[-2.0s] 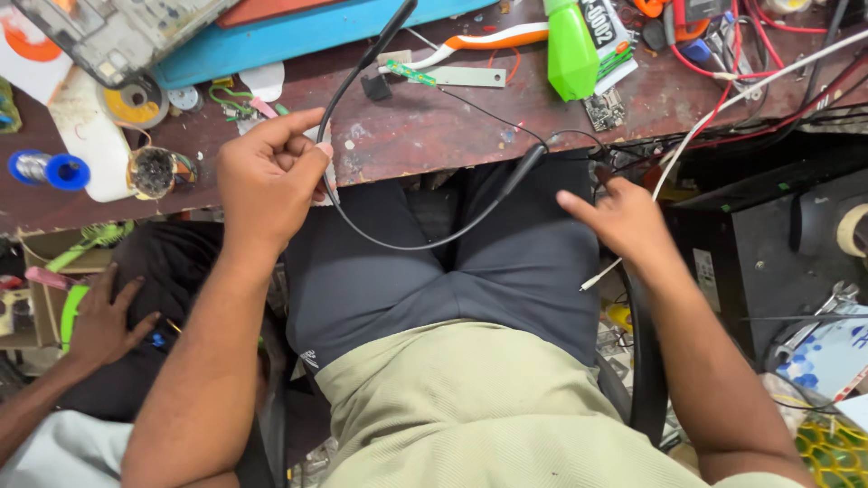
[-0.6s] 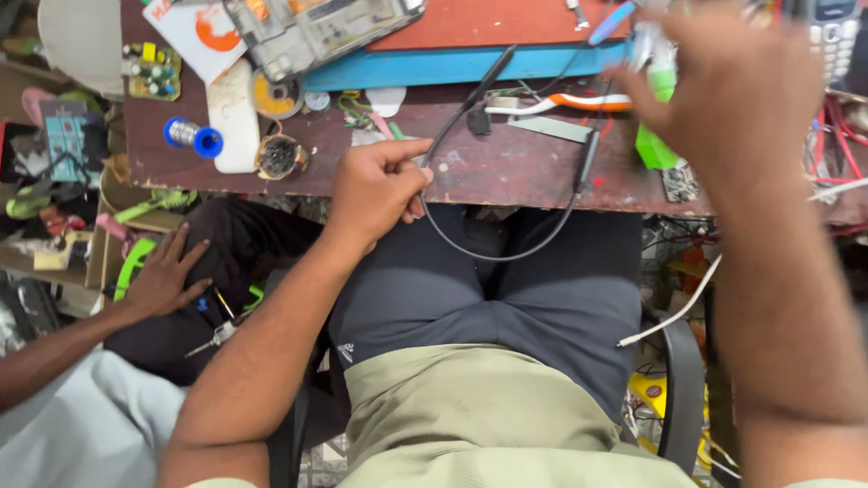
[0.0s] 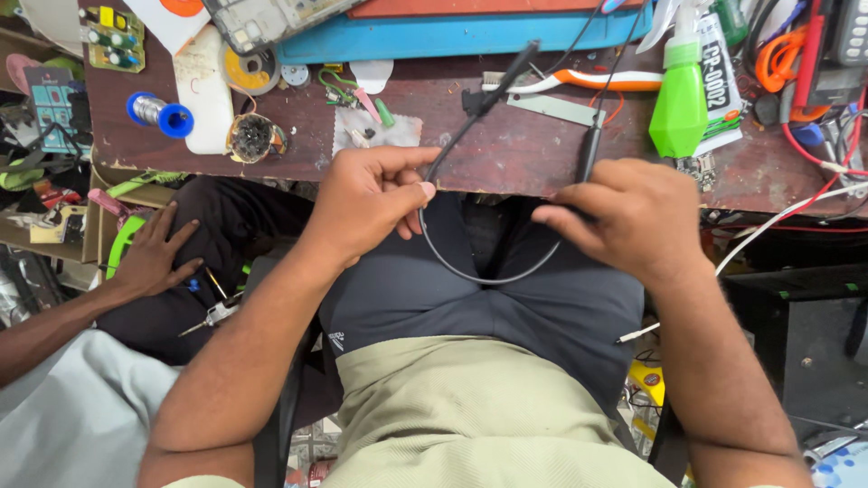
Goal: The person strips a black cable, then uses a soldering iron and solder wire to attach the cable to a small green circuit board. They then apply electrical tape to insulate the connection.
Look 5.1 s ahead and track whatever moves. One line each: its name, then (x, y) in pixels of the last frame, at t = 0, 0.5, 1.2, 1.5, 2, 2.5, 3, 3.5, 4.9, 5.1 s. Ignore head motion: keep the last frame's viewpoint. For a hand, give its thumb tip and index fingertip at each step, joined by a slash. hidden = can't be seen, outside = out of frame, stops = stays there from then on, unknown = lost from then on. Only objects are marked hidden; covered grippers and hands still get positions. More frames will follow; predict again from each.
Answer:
black earphone neckband cable: (477, 281) (444, 243) (445, 226) (458, 229) (462, 226) (505, 258) (496, 288) (479, 260) (486, 237) (489, 245)
small green circuit board: (523, 102) (523, 102) (523, 102) hidden hidden hidden (502, 106) (506, 117) (508, 106) (508, 106)
left hand: (429, 190)/(439, 153) (399, 163)/(433, 134) (414, 148)/(442, 120) (473, 146)/(475, 101) (496, 117)/(492, 100) (472, 126)/(467, 127) (469, 132)/(461, 132) (475, 137)/(482, 116) (500, 129)/(503, 111) (506, 127)/(505, 112)
right hand: (542, 207)/(567, 187) (568, 159)/(583, 139) (578, 196)/(592, 160) (569, 163)/(579, 138) (605, 174)/(598, 161) (573, 118)/(576, 80) (528, 120)/(527, 102) (522, 138)/(524, 120) (620, 151)/(623, 99) (615, 149)/(612, 122)

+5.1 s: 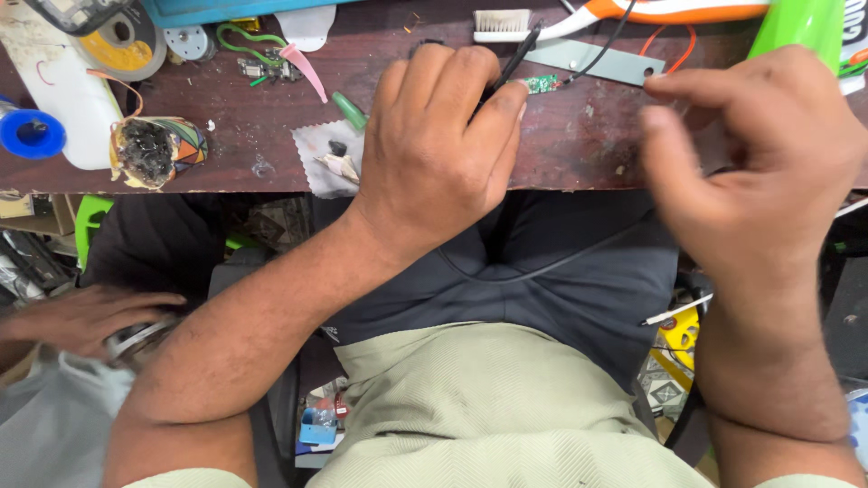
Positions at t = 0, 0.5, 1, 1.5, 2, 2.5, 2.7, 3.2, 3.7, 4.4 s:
black earphone neckband cable: (495, 279) (495, 290) (481, 298) (486, 301) (493, 307) (493, 312) (494, 306) (492, 296) (491, 293) (524, 287)
flat grey metal strip: (597, 61) (610, 47) (611, 78) (642, 125) (609, 157) (490, 112) (486, 74) (481, 41) stops
left hand: (519, 104)/(518, 85) (495, 119)/(514, 88) (493, 92)/(504, 79) (495, 86)/(495, 67) (489, 90)/(490, 72) (466, 77)/(463, 76) (462, 49)/(444, 45) (469, 34)/(445, 48) (466, 45)/(448, 55) (521, 137)/(531, 99)
right hand: (679, 125)/(679, 85) (633, 129)/(653, 118) (634, 112)/(669, 102) (671, 143)/(677, 127) (627, 188)/(626, 146) (509, 143)/(503, 103) (503, 113)/(506, 72) (491, 53)/(508, 16) (566, 163)/(579, 103) (798, 87)/(644, 36)

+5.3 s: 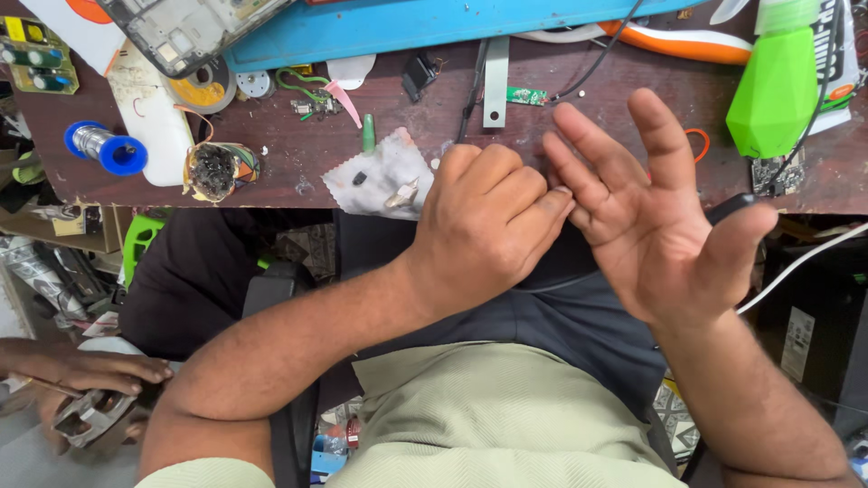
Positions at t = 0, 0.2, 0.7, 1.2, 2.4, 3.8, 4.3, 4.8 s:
left hand: (568, 202)/(557, 200) (560, 206)/(553, 196) (562, 181)/(549, 164) (552, 172)/(551, 159) (537, 166)/(549, 159) (543, 166)/(541, 154) (540, 166)/(544, 156) (535, 161)/(541, 152)
right hand: (780, 215)/(642, 94) (780, 224)/(662, 98) (577, 184)/(587, 170) (575, 174)/(585, 168) (579, 163)/(583, 164) (577, 172)/(589, 163) stops

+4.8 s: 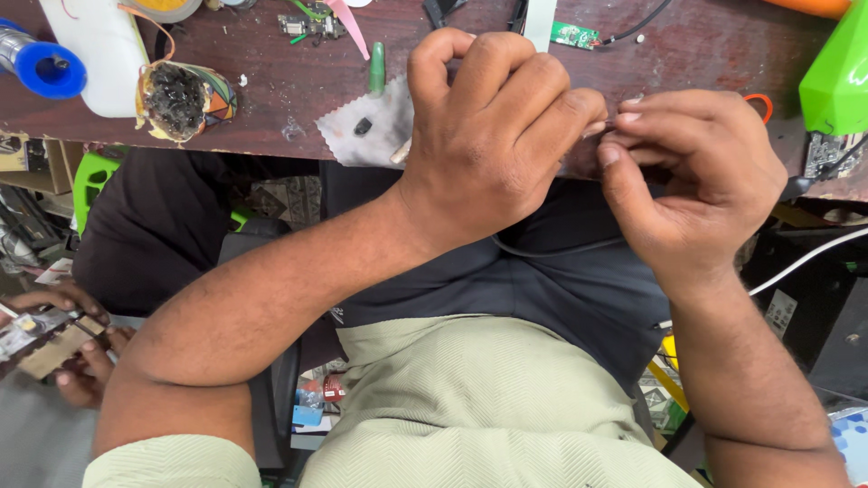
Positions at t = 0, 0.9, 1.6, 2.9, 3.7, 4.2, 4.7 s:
black earphone neckband cable: (529, 255) (530, 260) (536, 256) (539, 265) (554, 279) (543, 265) (543, 261)
left hand: (578, 111)/(588, 99) (582, 117)/(584, 104) (579, 124)/(585, 113) (595, 148)/(585, 138) (554, 102)/(548, 99) (561, 83)/(550, 90) (564, 73)/(556, 76)
right hand: (615, 134)/(631, 123) (609, 131)/(629, 118) (612, 132)/(628, 109) (635, 138)/(637, 127) unknown

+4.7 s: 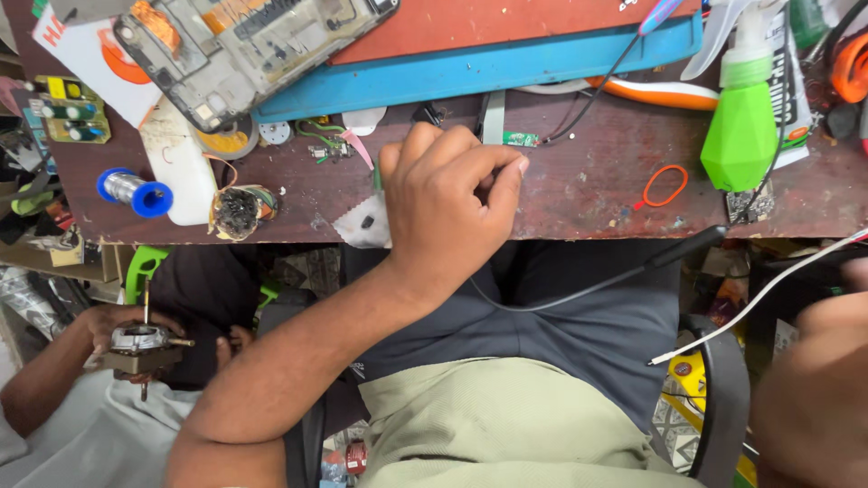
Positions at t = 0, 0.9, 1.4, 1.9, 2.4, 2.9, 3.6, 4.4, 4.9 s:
black earphone neckband cable: (522, 308) (523, 257) (516, 245) (515, 242) (514, 238) (519, 256) (524, 254) (518, 246) (516, 247)
black-handled soldering iron: hidden (608, 234) (610, 233) (612, 232) (615, 237) (625, 216) (629, 216) (627, 233) (605, 236)
left hand: (520, 166)/(514, 170) (519, 151)/(512, 138) (524, 150)/(514, 139) (523, 151)/(515, 144) (519, 157)/(518, 141) (526, 178)/(529, 166) (540, 183)/(542, 171) (517, 149)/(509, 144) (515, 150)/(505, 141)

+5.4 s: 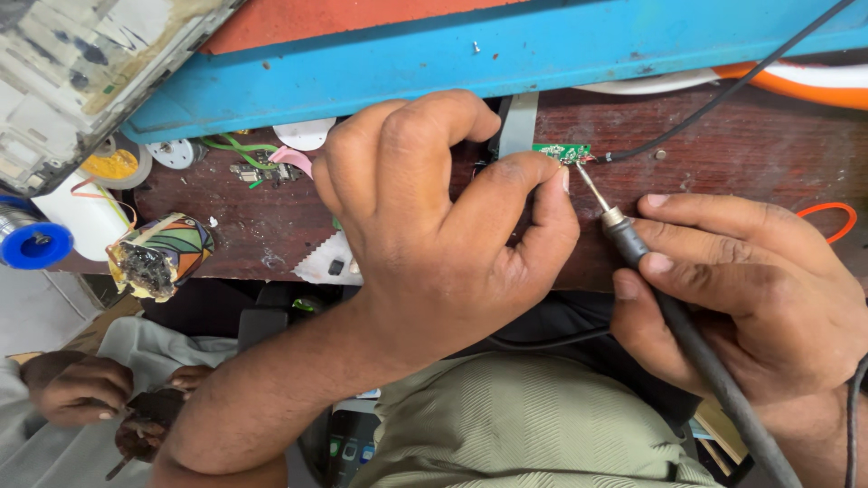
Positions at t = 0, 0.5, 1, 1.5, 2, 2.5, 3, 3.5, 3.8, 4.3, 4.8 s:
black-handled soldering iron: (669, 306) (678, 305) (685, 313) (666, 308) (661, 304) (665, 310) (659, 307) stops

